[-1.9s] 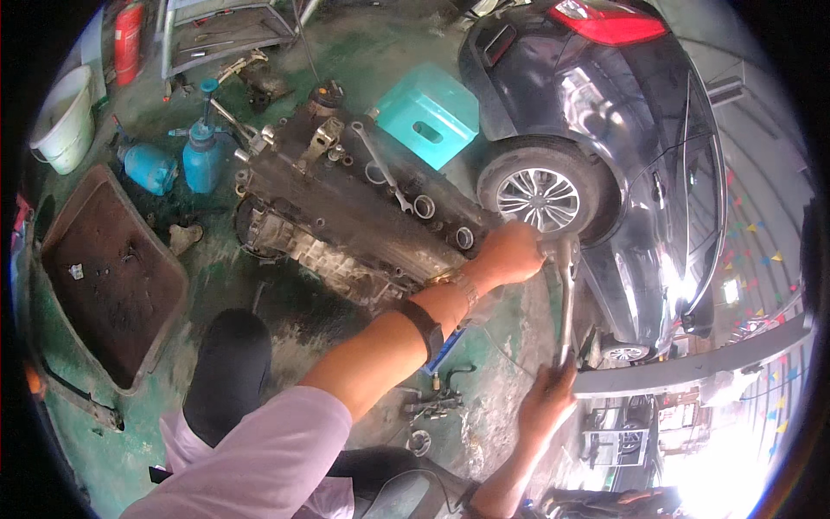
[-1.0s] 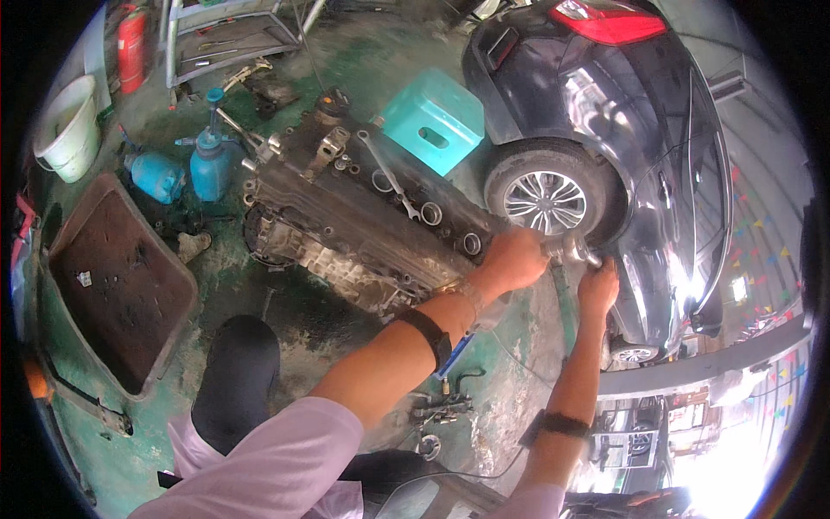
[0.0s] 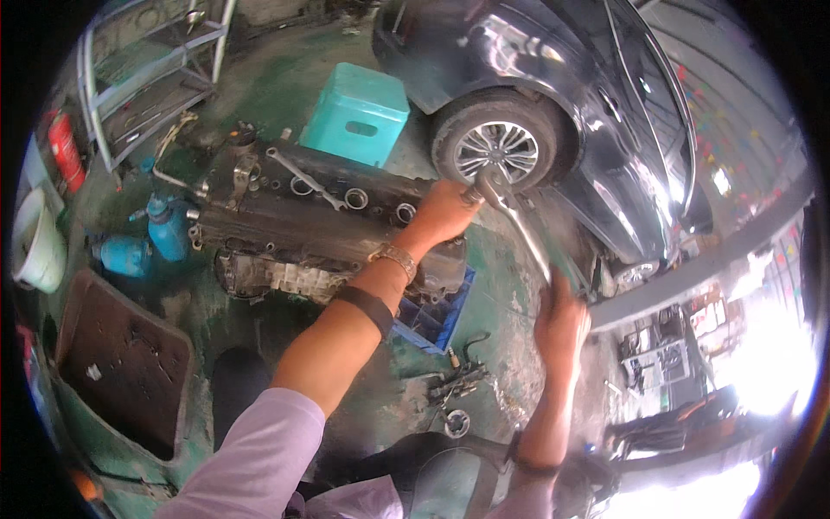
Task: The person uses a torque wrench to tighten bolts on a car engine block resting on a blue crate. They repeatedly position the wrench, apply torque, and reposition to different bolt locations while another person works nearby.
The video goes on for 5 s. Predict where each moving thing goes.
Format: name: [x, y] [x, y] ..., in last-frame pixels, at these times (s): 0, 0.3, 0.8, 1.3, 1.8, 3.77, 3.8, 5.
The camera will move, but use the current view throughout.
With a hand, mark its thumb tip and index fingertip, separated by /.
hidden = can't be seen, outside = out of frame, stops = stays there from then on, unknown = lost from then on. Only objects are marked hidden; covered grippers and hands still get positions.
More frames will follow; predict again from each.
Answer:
long silver ratchet wrench with socket extension: [516, 221] [502, 181] [489, 229] [495, 216] [502, 186] [488, 219] stops
left hand: [484, 197]/[473, 198] [475, 199]/[462, 204] [476, 205]/[461, 215] [468, 193]/[450, 203] [468, 194]/[450, 202] [475, 188]/[464, 196] [476, 188]/[463, 198] [470, 192]/[452, 200]
right hand: [547, 290]/[553, 270] [537, 200]/[539, 194] [476, 329]/[502, 286] [520, 289]/[540, 262] [541, 220]/[546, 216] [506, 324]/[510, 284] [522, 313]/[528, 274] [525, 311]/[532, 271]

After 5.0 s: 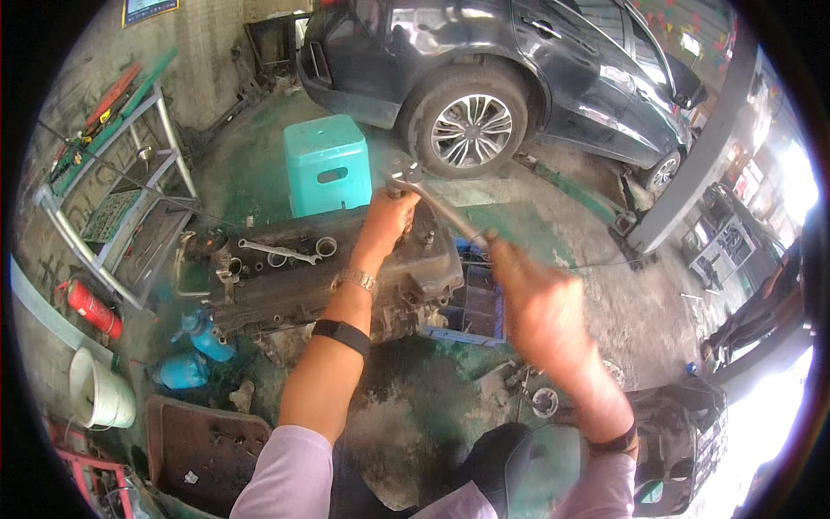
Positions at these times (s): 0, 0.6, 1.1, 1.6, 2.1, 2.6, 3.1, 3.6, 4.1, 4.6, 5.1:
long silver ratchet wrench with socket extension: [438, 205] [460, 173] [435, 226] [461, 174] [471, 183] [416, 209] [431, 155] [447, 206] [413, 204] [431, 158] [418, 220]
left hand: [423, 188]/[410, 205] [433, 195]/[424, 210] [426, 199]/[419, 212] [427, 196]/[416, 211] [432, 196]/[421, 212] [403, 188]/[400, 201] [398, 173]/[391, 201] [408, 181]/[398, 199] [398, 180]/[391, 203] [407, 182]/[398, 202] [410, 185]/[399, 205]
right hand: [512, 280]/[496, 237] [518, 193]/[521, 186] [455, 341]/[450, 293] [513, 194]/[521, 180] [518, 215]/[528, 208] [477, 300]/[470, 240] [495, 168]/[488, 156] [503, 274]/[513, 235] [478, 298]/[483, 240] [491, 161]/[495, 156] [439, 348]/[444, 304]

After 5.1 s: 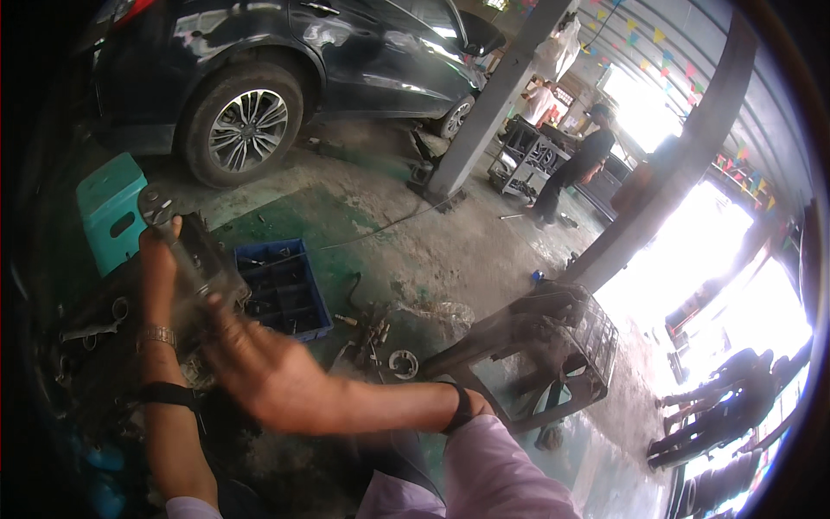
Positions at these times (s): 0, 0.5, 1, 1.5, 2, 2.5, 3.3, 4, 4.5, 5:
long silver ratchet wrench with socket extension: [179, 249] [193, 219] [195, 176] [166, 252] [192, 173] [204, 191] [202, 170] [197, 231] [193, 184] [181, 204]
left hand: [174, 213]/[170, 238] [171, 217]/[171, 241] [173, 216]/[170, 239] [177, 221]/[177, 233] [176, 203]/[168, 223] [182, 202]/[178, 219] [184, 207]/[179, 228] [185, 218]/[187, 239] [173, 185]/[169, 215] [155, 200]/[155, 232]
right hand: [232, 373]/[213, 329] [270, 253]/[262, 216] [249, 167]/[262, 156] [225, 351]/[196, 294] [248, 158]/[240, 148] [266, 208]/[264, 185] [244, 154]/[243, 148] [255, 299]/[231, 240] [260, 217]/[237, 181] [244, 250]/[229, 206]

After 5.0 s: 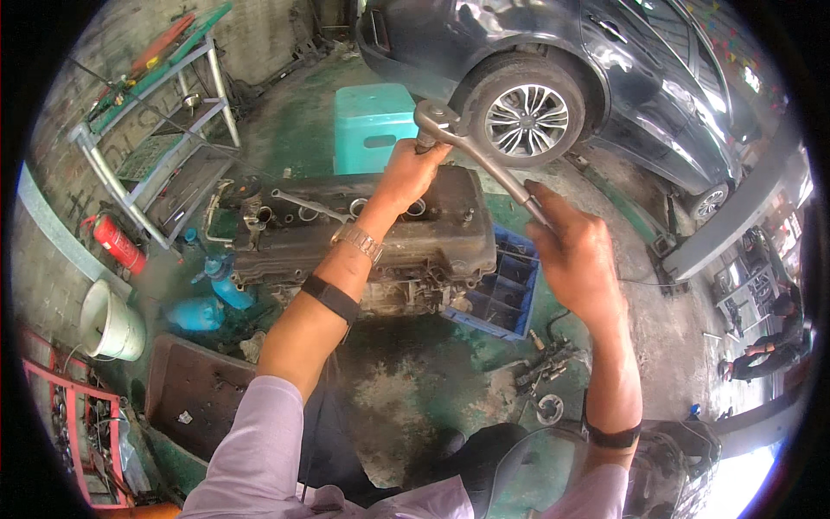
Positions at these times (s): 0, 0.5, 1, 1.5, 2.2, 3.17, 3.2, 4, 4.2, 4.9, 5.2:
long silver ratchet wrench with socket extension: [482, 158] [441, 130] [425, 140] [421, 143] [433, 146] [498, 151] [498, 151] [512, 154] [515, 152] [534, 165] [520, 191]
left hand: [450, 140]/[437, 166] [381, 123]/[373, 150] [375, 137]/[368, 173] [375, 148]/[371, 176] [385, 146]/[384, 171] [461, 142]/[450, 162] [461, 142]/[450, 162] [458, 167]/[448, 170] [470, 161]/[457, 162] [489, 159]/[481, 167] [490, 163]/[479, 174]
right hand: [532, 236]/[535, 189] [482, 201]/[480, 194] [448, 214]/[446, 208] [447, 212]/[447, 206] [523, 159]/[513, 165] [559, 206]/[558, 178] [559, 207]/[558, 179] [570, 204]/[568, 179] [575, 205]/[571, 180] [572, 221]/[578, 199] [528, 316]/[540, 250]

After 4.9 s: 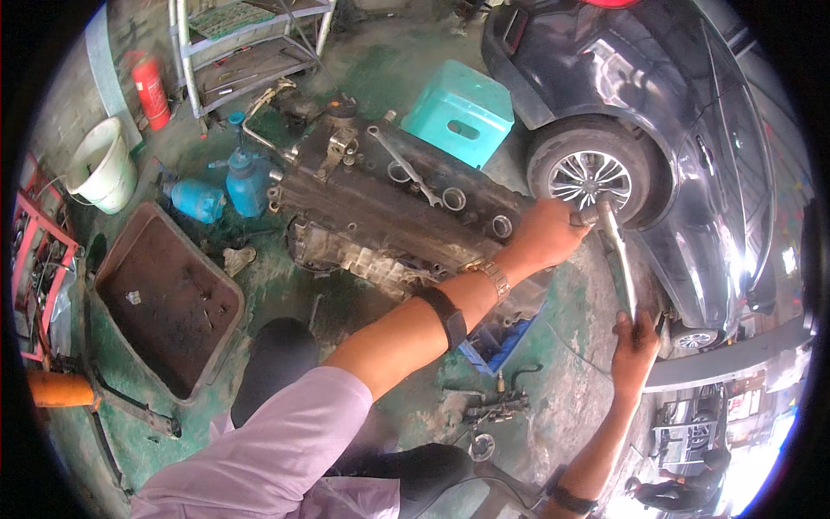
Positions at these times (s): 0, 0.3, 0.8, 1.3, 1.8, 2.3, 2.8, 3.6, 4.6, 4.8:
long silver ratchet wrench with socket extension: [619, 253] [603, 273] [595, 274] [586, 274] [607, 207] [606, 244] [603, 218] [602, 223] [592, 209] [589, 207]
left hand: [588, 225]/[574, 225] [586, 229]/[566, 229] [575, 208]/[555, 218] [566, 210]/[546, 224] [573, 218]/[549, 223] [574, 225]/[552, 229] [564, 204]/[547, 206] [573, 190]/[544, 204] [552, 177]/[520, 191] [545, 176]/[516, 192]
right hand: [620, 316]/[632, 300] [559, 383]/[601, 336] [644, 253]/[647, 241] [563, 366]/[601, 319] [633, 244]/[638, 235] [626, 313]/[643, 292] [624, 283]/[629, 278] [620, 287]/[626, 281] [615, 281]/[620, 280] [613, 286]/[619, 284]

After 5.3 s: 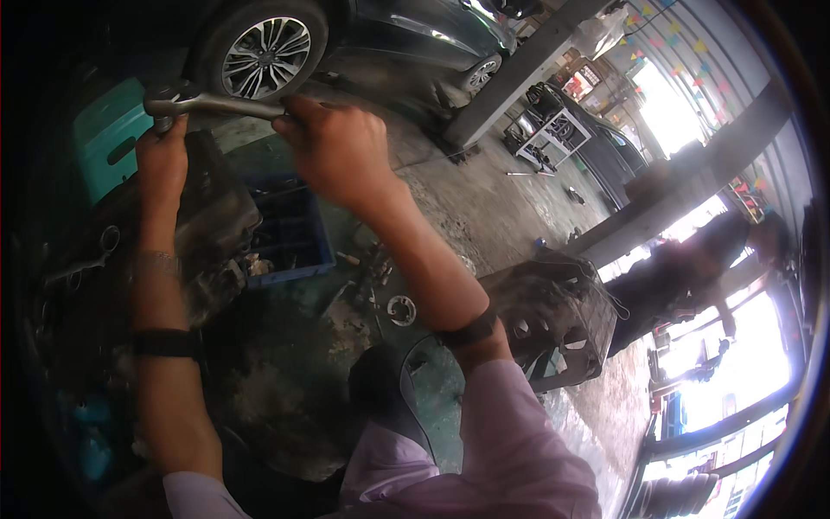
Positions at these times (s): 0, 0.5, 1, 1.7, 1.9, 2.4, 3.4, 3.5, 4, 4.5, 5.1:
long silver ratchet wrench with socket extension: [220, 104] [252, 97] [259, 94] [258, 102] [259, 104] [257, 102] [146, 129] [145, 130] [142, 116] [134, 101] [106, 114]
left hand: [187, 108]/[183, 143] [208, 103]/[205, 118] [206, 108]/[209, 123] [206, 108]/[210, 124] [207, 108]/[210, 124] [208, 104]/[208, 122] [123, 143]/[121, 167] [124, 143]/[121, 168] [118, 145]/[115, 171] [112, 145]/[116, 175] [98, 154]/[100, 195]
right hand: [281, 126]/[291, 117] [314, 124]/[318, 115] [313, 126]/[326, 121] [314, 133]/[333, 138] [312, 135]/[332, 139] [311, 141]/[324, 135] [204, 135]/[220, 121] [201, 136]/[221, 125] [196, 110]/[211, 91] [177, 87]/[190, 59] [163, 105]/[187, 79]

